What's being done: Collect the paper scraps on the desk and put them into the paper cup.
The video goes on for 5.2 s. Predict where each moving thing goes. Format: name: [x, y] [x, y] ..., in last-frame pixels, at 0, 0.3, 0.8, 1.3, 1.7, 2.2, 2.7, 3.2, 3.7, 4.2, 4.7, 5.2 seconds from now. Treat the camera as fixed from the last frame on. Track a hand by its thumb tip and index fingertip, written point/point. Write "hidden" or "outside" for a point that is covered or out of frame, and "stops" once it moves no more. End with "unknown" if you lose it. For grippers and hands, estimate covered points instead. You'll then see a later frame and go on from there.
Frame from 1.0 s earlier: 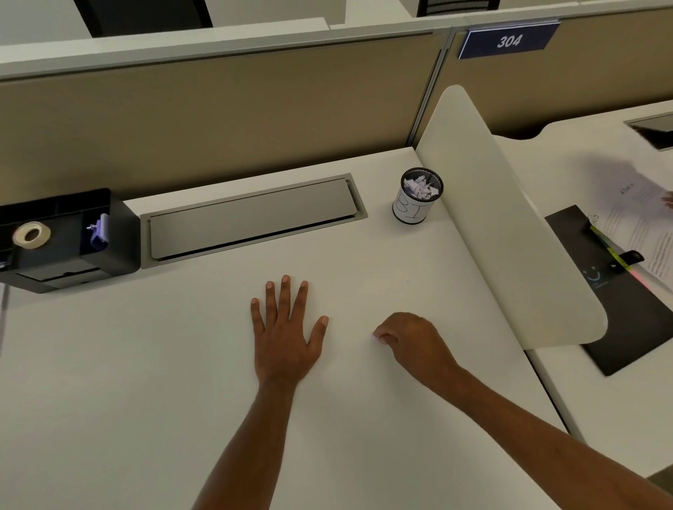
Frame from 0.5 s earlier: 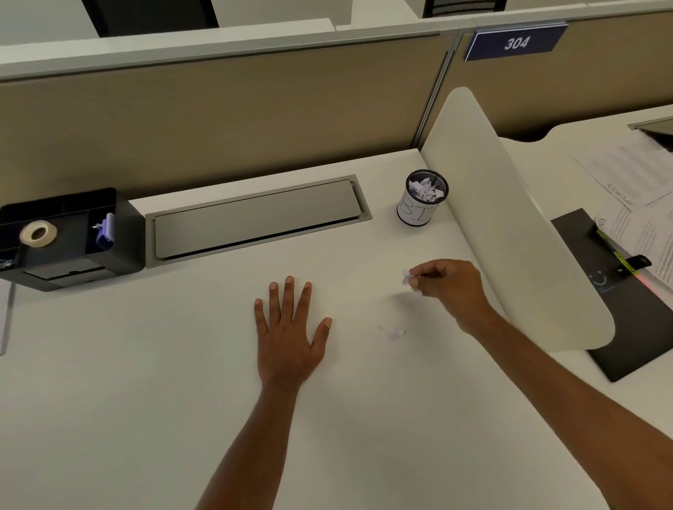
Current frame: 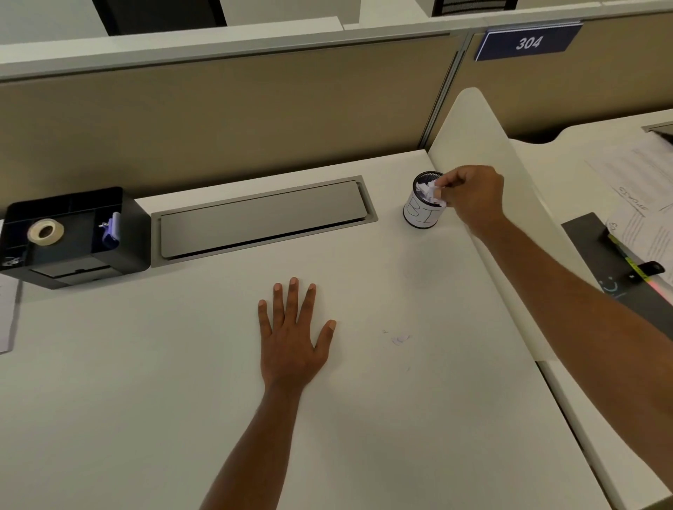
small pile of tiny paper scraps: [400, 340] [400, 340] [400, 340] [400, 340] [400, 340] [400, 340] [400, 340] [400, 340] [400, 340] [400, 337] [400, 335] [399, 321]
right hand: [436, 196]/[438, 188] [425, 189]/[428, 187] [428, 187]/[429, 187] [462, 178]/[448, 168] [458, 253]/[445, 241] [435, 314]/[411, 295] [439, 291]/[419, 264] [457, 266]/[452, 233] [439, 319]/[419, 280] [423, 359]/[403, 325] [397, 390]/[397, 353] [359, 396]/[363, 347]

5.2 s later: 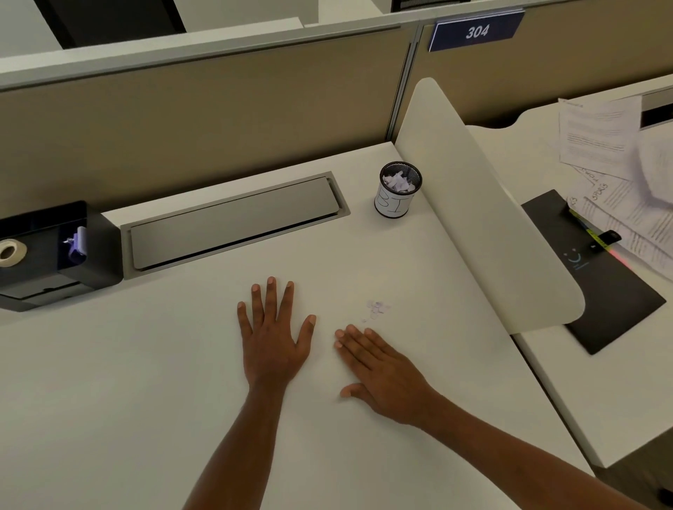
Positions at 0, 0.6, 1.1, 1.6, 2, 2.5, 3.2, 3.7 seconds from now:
small pile of tiny paper scraps: [376, 309] hidden hidden hidden hidden hidden [409, 250] [404, 172]
right hand: [344, 385]/[344, 338] [401, 331]/[371, 295] [402, 329]/[383, 324] [404, 331]/[385, 331] [397, 333]/[380, 330] [395, 317]/[375, 318] [409, 248]/[408, 240] [412, 171]/[406, 164]

